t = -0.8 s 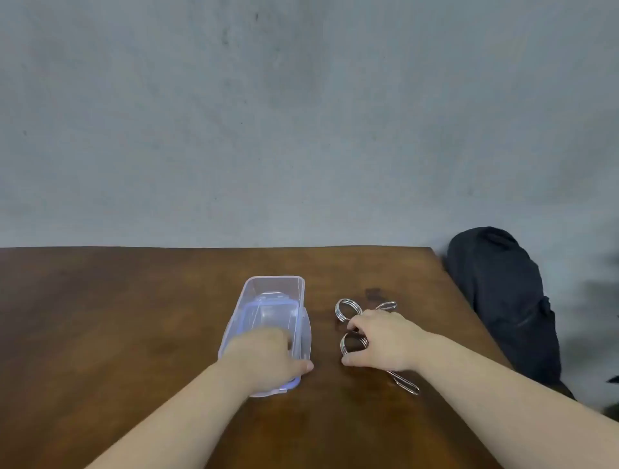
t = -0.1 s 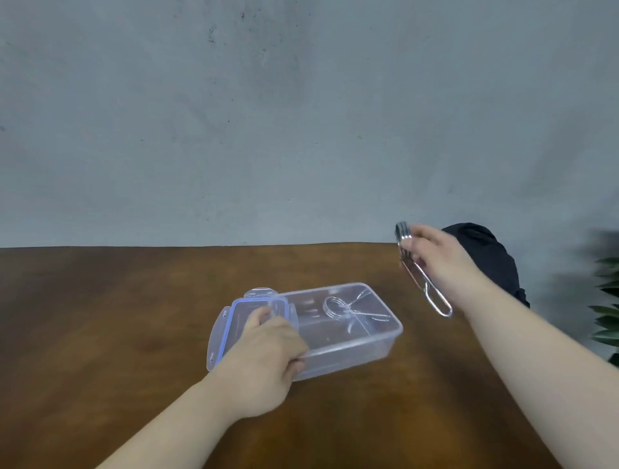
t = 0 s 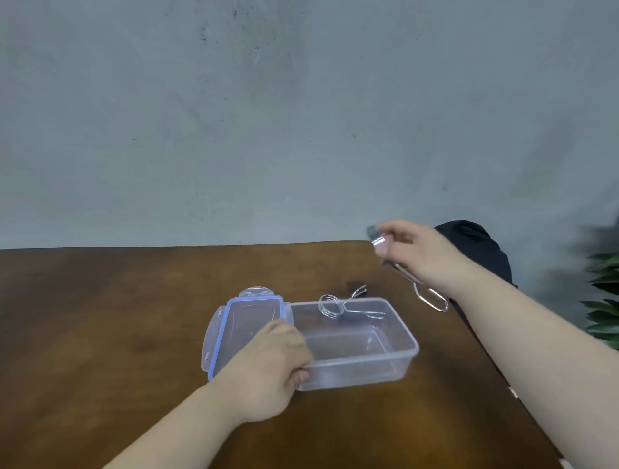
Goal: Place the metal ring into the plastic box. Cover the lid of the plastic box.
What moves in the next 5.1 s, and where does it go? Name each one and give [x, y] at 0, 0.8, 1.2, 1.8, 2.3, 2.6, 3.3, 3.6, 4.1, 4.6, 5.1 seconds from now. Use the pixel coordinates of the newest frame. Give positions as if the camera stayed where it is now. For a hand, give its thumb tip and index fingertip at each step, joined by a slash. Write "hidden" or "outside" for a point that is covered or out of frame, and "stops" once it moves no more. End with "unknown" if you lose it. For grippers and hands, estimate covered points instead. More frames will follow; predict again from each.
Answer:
clear plastic box: [350, 344] [351, 354] [338, 322] stops
clear lid with blue rim: [247, 336] [247, 336] [247, 336] [247, 336] [247, 336] [247, 336] [247, 336] [243, 327] [227, 289] [299, 277] [340, 311]
metal spring ring with handles: [402, 266] [322, 358] [313, 326] stops
metal spring ring with handles: [346, 307] [346, 307] [346, 307] [340, 289] [338, 312] [332, 331] [339, 319] stops
left hand: [303, 368]/[298, 377] [317, 397]/[300, 305] [319, 394]/[299, 308] [321, 386]/[306, 326] [323, 368]/[305, 308] [322, 366]/[305, 307] [295, 386]/[280, 329] [271, 364]/[259, 365] [224, 306]/[220, 312] [228, 250]/[247, 255] [287, 293]/[288, 296]
right hand: [369, 251]/[366, 238] [307, 367]/[312, 354] [329, 288]/[323, 283] [327, 298]/[324, 285] [326, 325]/[319, 306] [321, 344]/[318, 326] [329, 357]/[348, 350] [326, 350]/[347, 351] [324, 294]/[331, 307] [354, 239]/[353, 237] [381, 281]/[380, 291]

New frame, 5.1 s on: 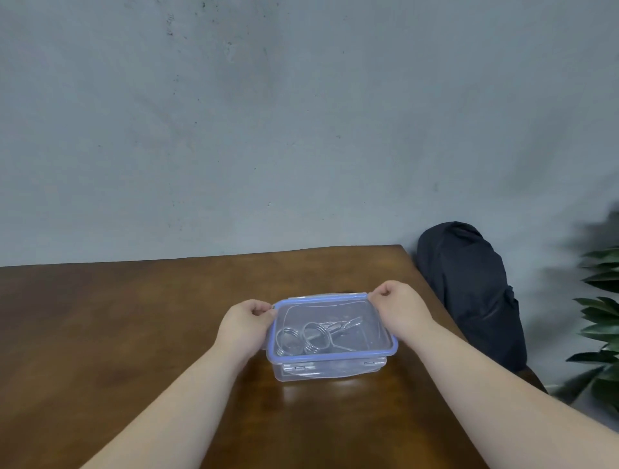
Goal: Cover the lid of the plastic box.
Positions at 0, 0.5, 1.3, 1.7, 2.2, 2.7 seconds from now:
left hand: [272, 311]/[274, 314] [273, 311]/[272, 311] [266, 315]/[280, 310] [282, 316]/[278, 291] [310, 375]/[309, 295] [308, 360]/[306, 292]
right hand: [374, 293]/[373, 305] [365, 289]/[365, 299] [363, 288]/[357, 294] [363, 295]/[348, 281] [348, 365]/[327, 292] [342, 359]/[324, 292]

